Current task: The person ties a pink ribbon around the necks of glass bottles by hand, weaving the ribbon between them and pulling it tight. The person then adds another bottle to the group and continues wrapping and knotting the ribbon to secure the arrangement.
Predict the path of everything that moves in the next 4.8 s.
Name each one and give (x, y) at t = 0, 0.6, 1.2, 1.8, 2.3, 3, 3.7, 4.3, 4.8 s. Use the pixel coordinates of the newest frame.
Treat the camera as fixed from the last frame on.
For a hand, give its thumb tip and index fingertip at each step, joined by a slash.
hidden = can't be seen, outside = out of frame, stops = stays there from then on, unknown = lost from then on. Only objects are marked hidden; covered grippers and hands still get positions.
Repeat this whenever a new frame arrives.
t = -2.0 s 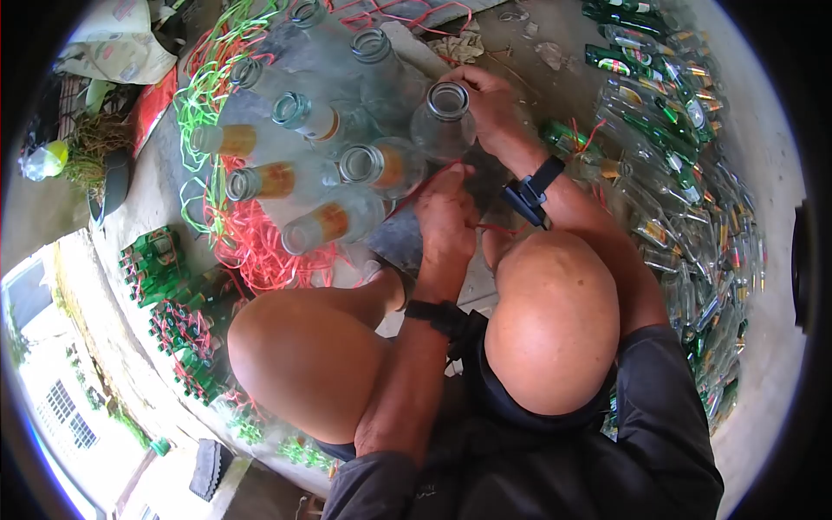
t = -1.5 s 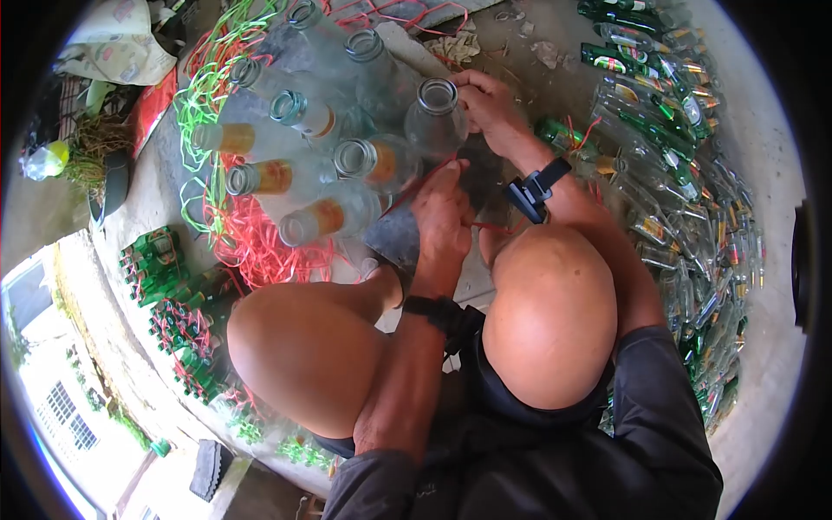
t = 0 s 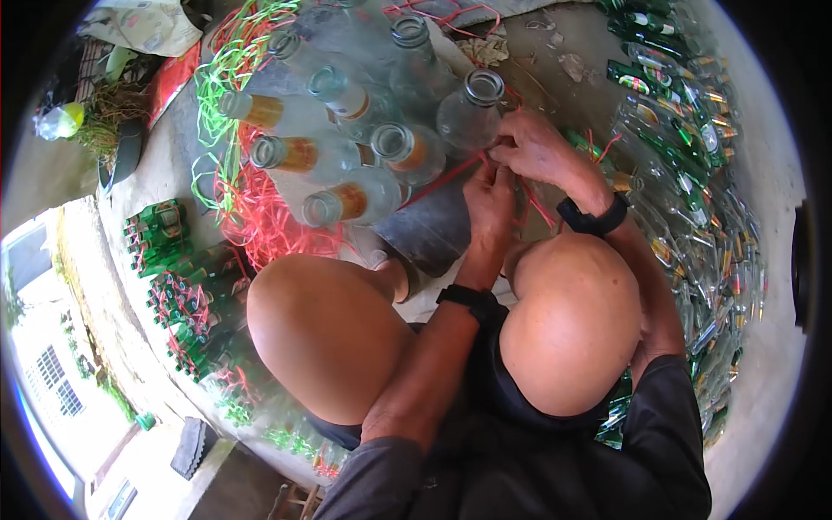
left hand: (507, 159)/(512, 156) (476, 164)/(498, 175) (479, 160)/(490, 169) (483, 163)/(485, 160) (488, 170)/(481, 158) (489, 163)/(490, 159) stops
right hand: (496, 150)/(493, 147) (489, 151)/(490, 155) (492, 154)/(493, 163) (489, 155)/(492, 165) (490, 155)/(486, 161) (493, 157)/(488, 164) (494, 157)/(490, 164) stops

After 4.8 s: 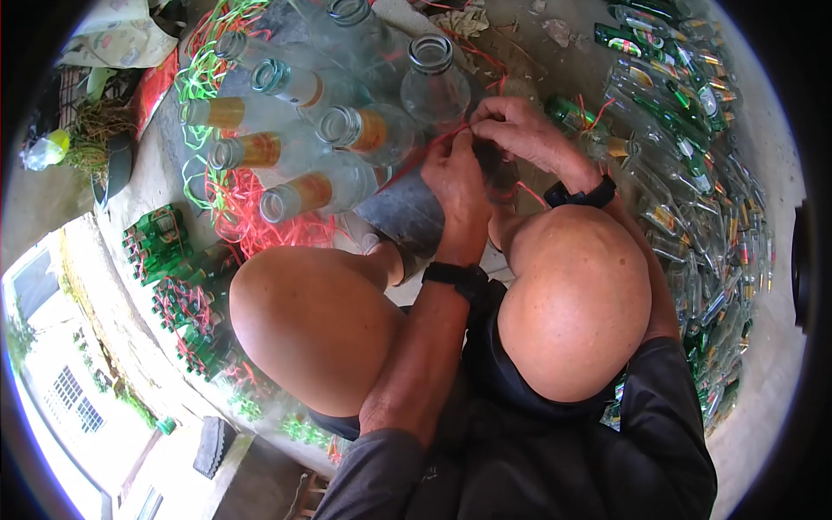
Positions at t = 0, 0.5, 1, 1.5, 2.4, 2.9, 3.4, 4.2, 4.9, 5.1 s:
pink ribbon: (439, 139) (436, 140) (441, 138) (444, 140) (450, 137) (449, 138) (448, 134) (457, 146) (425, 159) (425, 159)
left hand: (467, 132)/(470, 127) (464, 130)/(465, 129) (465, 127)/(471, 132) (466, 129)/(473, 134) (457, 141)/(457, 150) (457, 141)/(459, 149) (457, 145)/(461, 148) (482, 231)/(475, 200) (215, 51)/(208, 18) (223, 58)/(218, 29)
right hand: (475, 126)/(475, 132) (477, 126)/(475, 130) (479, 126)/(471, 132) (474, 121)/(475, 133) (471, 97)/(484, 110) (468, 103)/(475, 116) (468, 104)/(464, 114) (620, 187)/(610, 192) (340, 120)/(323, 79) (353, 126)/(332, 87)

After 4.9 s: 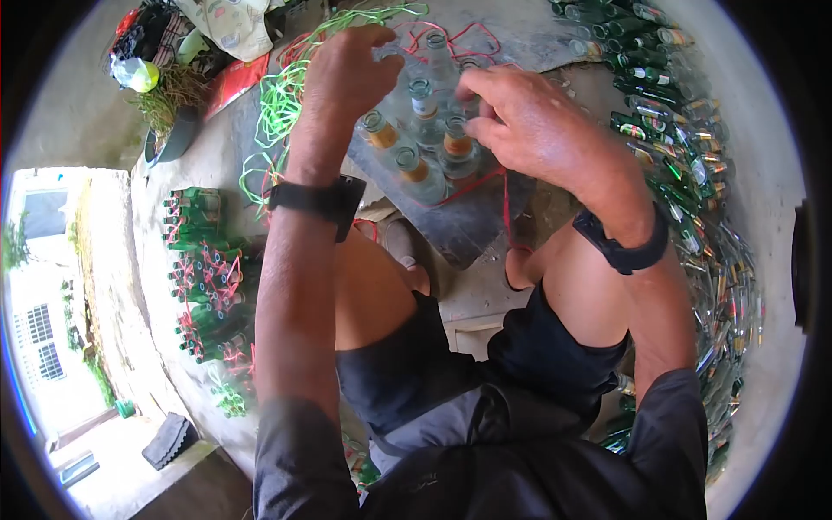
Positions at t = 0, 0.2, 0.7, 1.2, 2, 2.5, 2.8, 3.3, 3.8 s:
left hand: (394, 57)/(390, 35) (391, 64)/(387, 46) (387, 91)/(381, 82) (386, 88)/(380, 82) (409, 103)/(403, 88) (398, 95)/(394, 77) (376, 57)/(376, 39) (402, 72)/(395, 50) (412, 72)/(407, 51)
right hand: (476, 113)/(474, 93) (471, 124)/(465, 102) (468, 47)/(471, 36) (465, 60)/(473, 55) (468, 74)/(475, 58) (470, 75)/(475, 60) (452, 59)/(456, 44) (435, 78)/(447, 69) (454, 135)/(463, 115)

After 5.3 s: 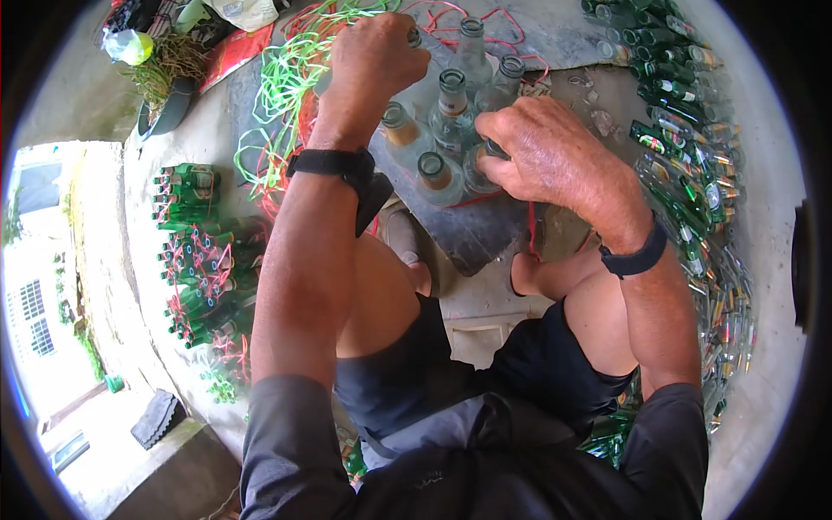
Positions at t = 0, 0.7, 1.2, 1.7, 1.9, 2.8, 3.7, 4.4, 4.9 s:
bluish bottle with white neck label: (452, 107) (452, 107) (452, 107) (452, 107) (452, 107) (452, 107) (452, 120) (461, 126) (466, 121)
right hand: (498, 154)/(507, 140) (505, 160)/(517, 145) (518, 164)/(514, 148) (509, 165)/(523, 150) (507, 164)/(522, 149) (494, 162)/(516, 138) (461, 102)/(460, 83) (474, 110)/(470, 92) (460, 104)/(473, 72)

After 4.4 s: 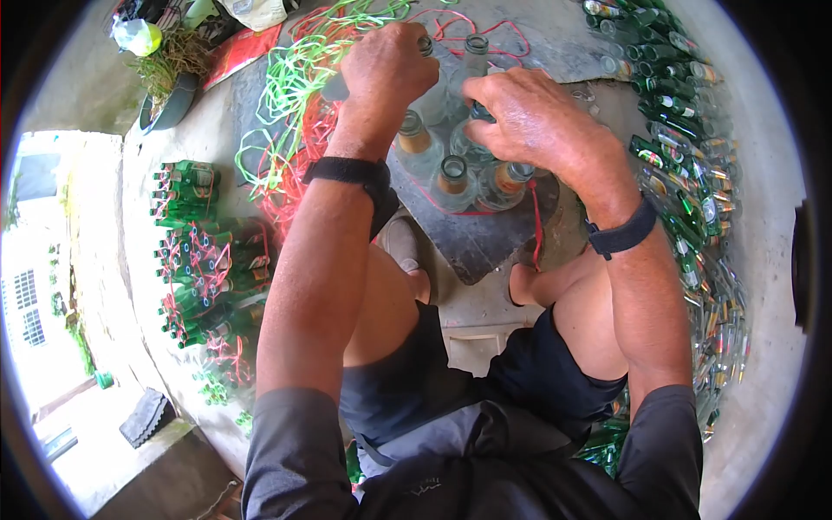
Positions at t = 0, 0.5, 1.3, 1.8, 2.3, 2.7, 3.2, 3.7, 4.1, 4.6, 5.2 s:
clear bottle with gold neck foil: hidden hidden (638, 241) (614, 233) (640, 235) (722, 185) (630, 37) (502, 28) (483, 45) (456, 51) (447, 55)
left hand: (433, 63)/(418, 42) (430, 64)/(416, 40) (425, 59)/(410, 40) (420, 61)/(407, 44) (423, 61)/(410, 44) (427, 64)/(412, 41) (429, 64)/(414, 47) (417, 69)/(421, 48) (406, 65)/(419, 48) (425, 63)/(413, 53) (435, 56)/(420, 52)
right hand: (487, 120)/(484, 103) (477, 114)/(490, 83) (664, 227)/(669, 228) (624, 231)/(634, 228) (661, 231)/(667, 236) (761, 197)/(755, 202) unknown

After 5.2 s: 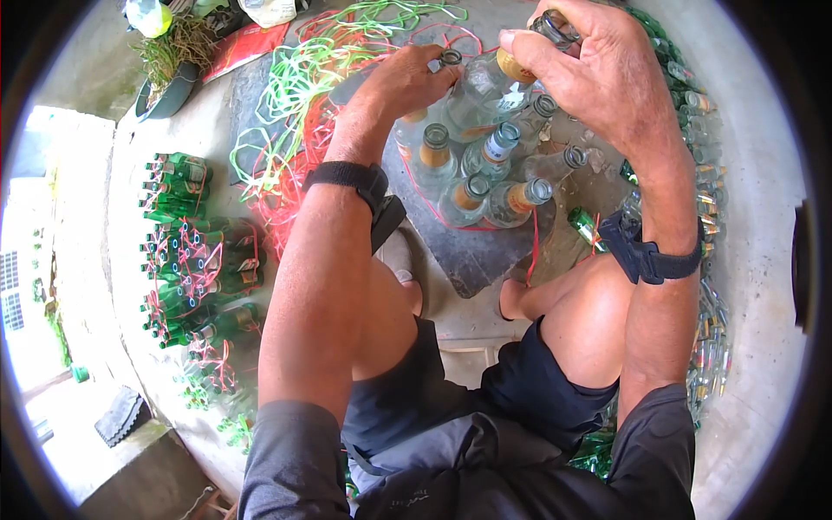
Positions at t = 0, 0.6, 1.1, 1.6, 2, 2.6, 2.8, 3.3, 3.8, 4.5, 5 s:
clear bottle with gold neck foil: (501, 78) (486, 81) (465, 125) (463, 129) (456, 127) (461, 121) (461, 119) (468, 118) stops
plain clear glass bottle: (443, 86) (441, 77) (452, 78) (445, 78) (445, 74) (445, 73) (443, 70) (445, 72) (461, 75) stops
left hand: (460, 73)/(443, 67) (451, 69)/(442, 62) (469, 77)/(449, 69) (463, 75)/(443, 64) (464, 70)/(440, 66) (462, 66)/(434, 65) (460, 68)/(435, 60) (467, 69)/(432, 63) (454, 34)/(424, 40) (593, 181)/(581, 154) (558, 265)/(557, 250)
right hand: (519, 36)/(563, 47) (498, 42)/(542, 49) (475, 105)/(488, 94) (472, 109)/(482, 93) (466, 114)/(475, 94) (467, 110)/(475, 93) (459, 104)/(471, 90) (478, 93)/(491, 79) (653, 53)/(644, 58) (580, 269)/(569, 236) (574, 243)/(563, 237)

